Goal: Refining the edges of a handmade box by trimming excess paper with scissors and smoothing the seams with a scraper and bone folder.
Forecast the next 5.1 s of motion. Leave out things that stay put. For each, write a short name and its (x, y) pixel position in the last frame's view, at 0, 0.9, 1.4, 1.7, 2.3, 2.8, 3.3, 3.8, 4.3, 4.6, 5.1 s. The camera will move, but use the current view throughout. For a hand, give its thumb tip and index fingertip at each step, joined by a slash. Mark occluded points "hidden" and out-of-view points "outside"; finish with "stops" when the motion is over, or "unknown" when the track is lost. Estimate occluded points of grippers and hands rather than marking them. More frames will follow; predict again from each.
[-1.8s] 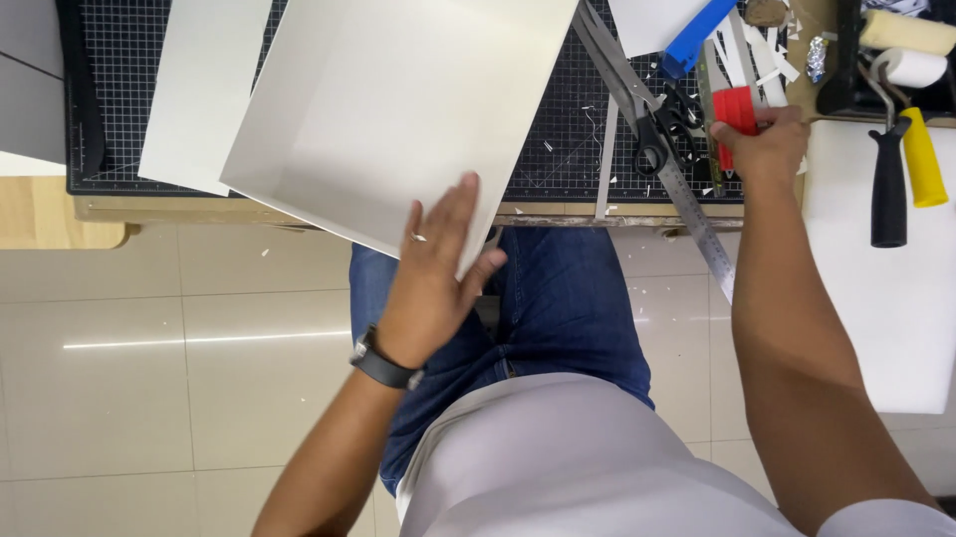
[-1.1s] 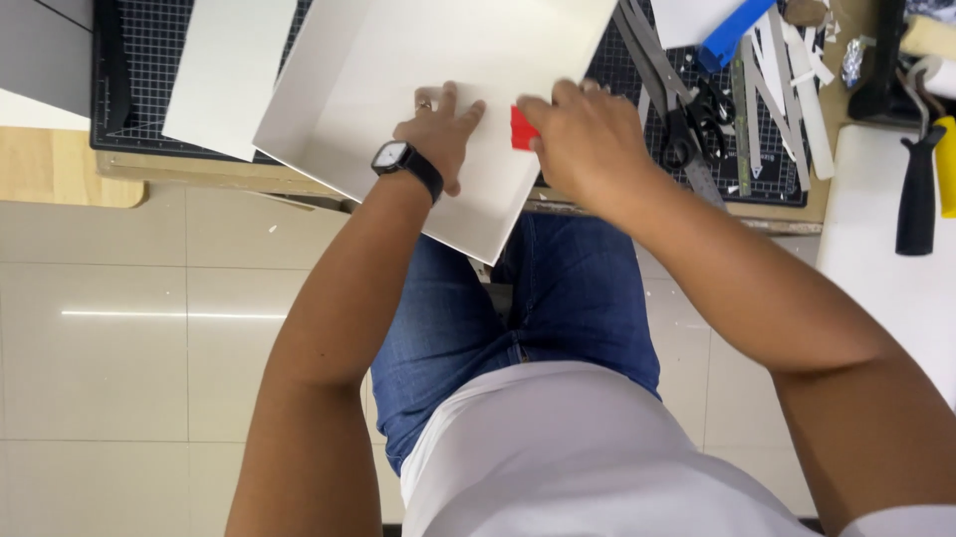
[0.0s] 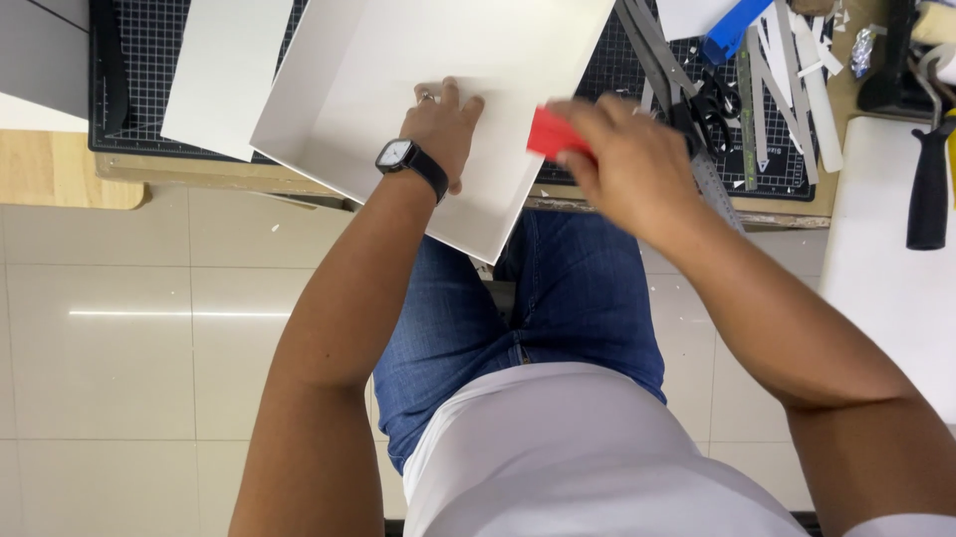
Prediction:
white paper box: (441, 90) (437, 88) (434, 89) (436, 88) (432, 93) (435, 92) (434, 88) (443, 73) (452, 62) (455, 56) (470, 44)
red plastic scraper: (556, 134) (563, 130) (525, 200) (530, 194) (517, 204) (511, 238) (566, 215) (626, 183) (781, 129) (772, 132) (812, 127)
left hand: (451, 191)/(471, 102) (450, 191)/(471, 104) (450, 192)/(470, 102) (450, 192)/(469, 103) (452, 193)/(468, 104) (453, 190)/(468, 101) (451, 188)/(469, 102) (582, 131)/(560, 83) (582, 132)/(587, 92) (614, 92)/(608, 76) (664, 56)/(647, 72)
right hand: (564, 153)/(555, 105) (566, 155)/(558, 108) (544, 208)/(519, 168) (552, 203)/(529, 161) (534, 218)/(515, 179) (526, 245)/(509, 202) (558, 237)/(559, 184) (610, 202)/(630, 153) (767, 149)/(810, 105) (755, 147)/(793, 109) outside

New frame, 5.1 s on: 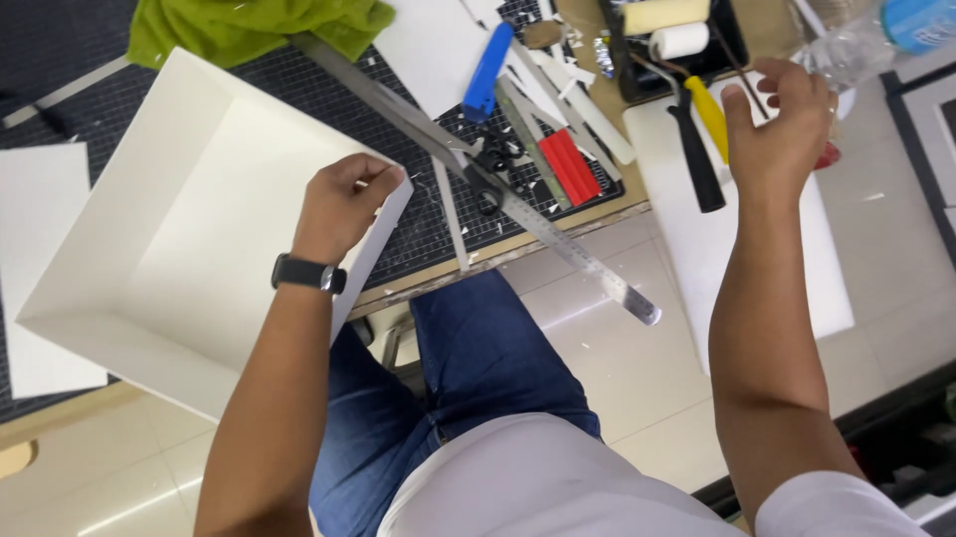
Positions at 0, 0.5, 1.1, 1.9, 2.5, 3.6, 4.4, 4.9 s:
thin brown glue brush: (739, 70) (735, 58) outside outside (563, 137) (491, 189) stops
left hand: (400, 169)/(399, 182) (405, 174)/(403, 185) (394, 196)/(396, 200) (401, 179)/(391, 178) (391, 182)/(379, 169) (402, 224)/(401, 194) (399, 226)/(398, 196) (386, 242)/(388, 208)
right hand: (737, 91)/(756, 71) (754, 95)/(786, 88) outside outside (604, 123)/(578, 127) (519, 181)/(500, 191) (527, 181)/(507, 192) (524, 185)/(507, 194)

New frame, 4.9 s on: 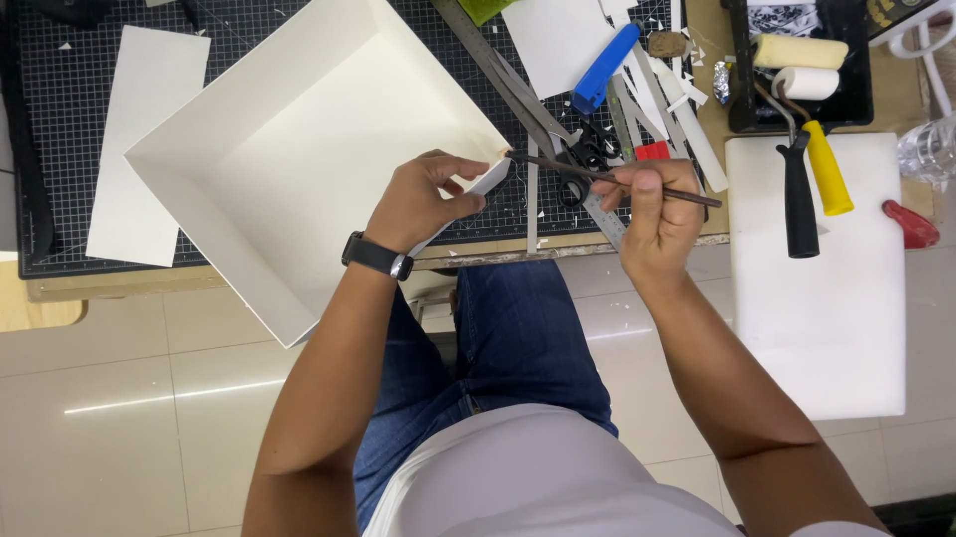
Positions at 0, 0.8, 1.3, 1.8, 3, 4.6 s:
white paper box: (317, 158) (321, 155) (318, 157) (301, 161) (313, 154) (332, 186)
thin brown glue brush: (612, 178) (590, 189) (834, 138) (940, 117) (865, 120) (865, 120)
green cloth: (485, 9) (485, 9) (485, 9) (485, 9) (485, 9) outside
left hand: (476, 203)/(486, 170) (472, 205)/(481, 179) (472, 206)/(483, 168) (482, 189)/(504, 158) (459, 188)/(506, 159) outside
right hand: (651, 174)/(624, 181) (625, 187)/(599, 194) (842, 123)/(814, 114) outside (839, 180)/(882, 173) (661, 174)/(688, 155)

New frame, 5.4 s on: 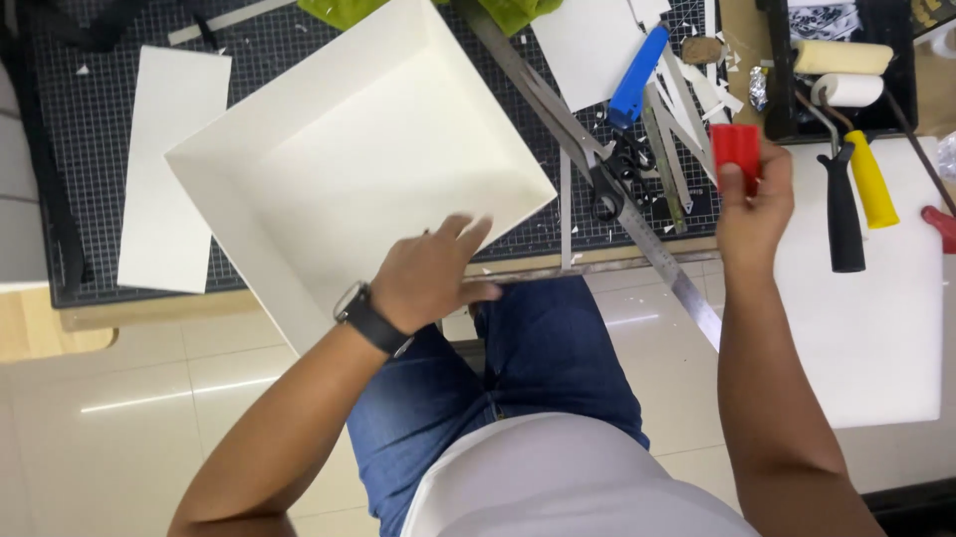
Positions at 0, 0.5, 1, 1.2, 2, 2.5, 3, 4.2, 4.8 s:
white paper box: (358, 179) (364, 137) (377, 146) (378, 150) (377, 151) (381, 154) (377, 157) (373, 160) (370, 162)
red plastic scraper: (735, 155) (407, 269) (426, 302) (422, 302) (433, 307) (436, 304) (430, 298) (411, 293) (395, 299)
left hand: (496, 290)/(487, 219) (368, 281)/(359, 231) (384, 297)/(356, 229) (386, 297)/(358, 229) (387, 296)/(358, 230) (385, 298)/(359, 227) (393, 292)/(361, 220) stops
right hand: (731, 165)/(747, 141) (416, 260)/(403, 261) (437, 292)/(417, 294) (429, 289)/(413, 296) (441, 293)/(422, 311) (445, 291)/(423, 315) (434, 285)/(416, 296) (414, 283)/(399, 290) (400, 285)/(392, 293)

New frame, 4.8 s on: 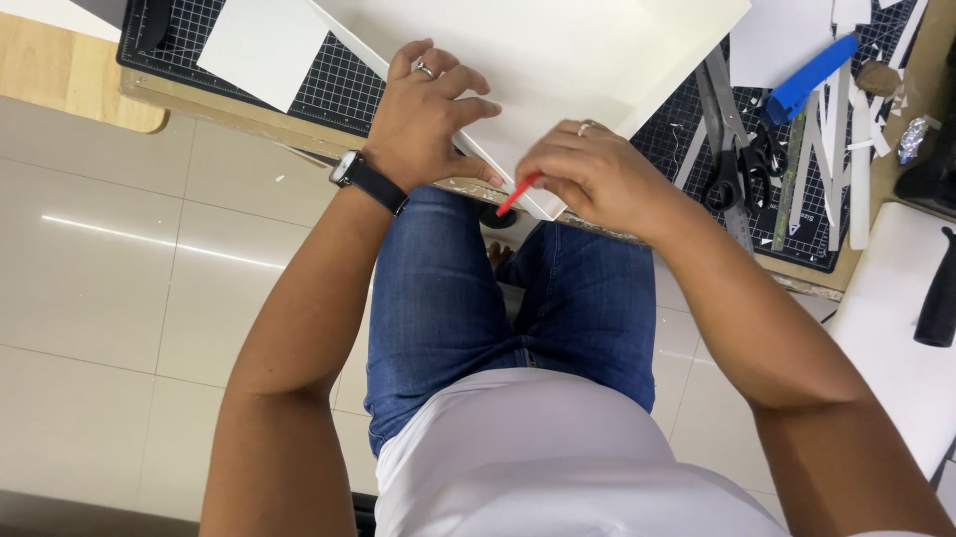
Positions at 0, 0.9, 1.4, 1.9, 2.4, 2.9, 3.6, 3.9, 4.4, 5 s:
red plastic scraper: (517, 194) (538, 222) (569, 159) (490, 147) (491, 152) (599, 115) (596, 117) (535, 156) (477, 148) (492, 177)
left hand: (501, 193)/(494, 107) (502, 195)/(496, 106) (503, 191)/(494, 107) (502, 190)/(500, 85) (503, 193)/(499, 89) (520, 186)/(520, 134) (522, 186)/(542, 199) (483, 149)/(423, 62) (470, 155)/(418, 35) (470, 169)/(421, 29)
right hand: (532, 180)/(523, 185) (570, 194)/(543, 210) (577, 164)/(565, 152) (501, 149)/(494, 143) (500, 155)/(493, 149) (587, 128)/(592, 115) (587, 131)/(597, 114) (545, 165)/(534, 150) (488, 151)/(479, 150) (502, 175)/(493, 174)

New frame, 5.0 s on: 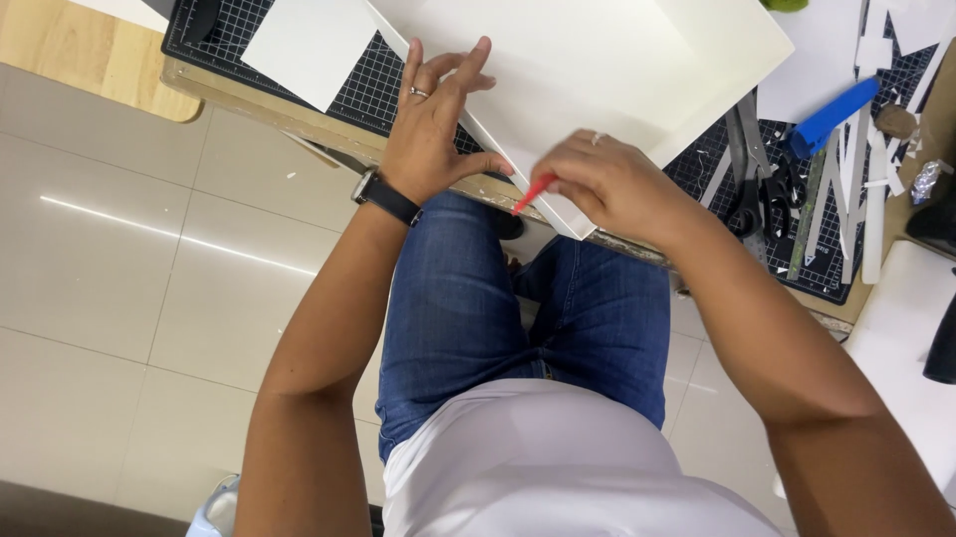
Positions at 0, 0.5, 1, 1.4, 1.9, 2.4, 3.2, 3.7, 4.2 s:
red plastic scraper: (533, 192) (546, 216) (577, 212) (509, 118) (493, 123) (535, 88) (472, 95) (472, 39) (458, 43)
left hand: (511, 183)/(480, 46) (516, 195)/(482, 45) (519, 190)/(487, 43) (521, 191)/(476, 30) (523, 196)/(476, 31) (526, 171)/(462, 6) (502, 156)/outside (501, 136)/outside (498, 137)/outside
right hand: (544, 191)/(535, 189) (560, 211)/(542, 210) (585, 217)/(571, 215) (506, 128)/(501, 117) (502, 127)/(496, 124) (535, 98)/(533, 78) (485, 97)/(473, 94) (482, 50)/(474, 39) (474, 50)/(460, 39)

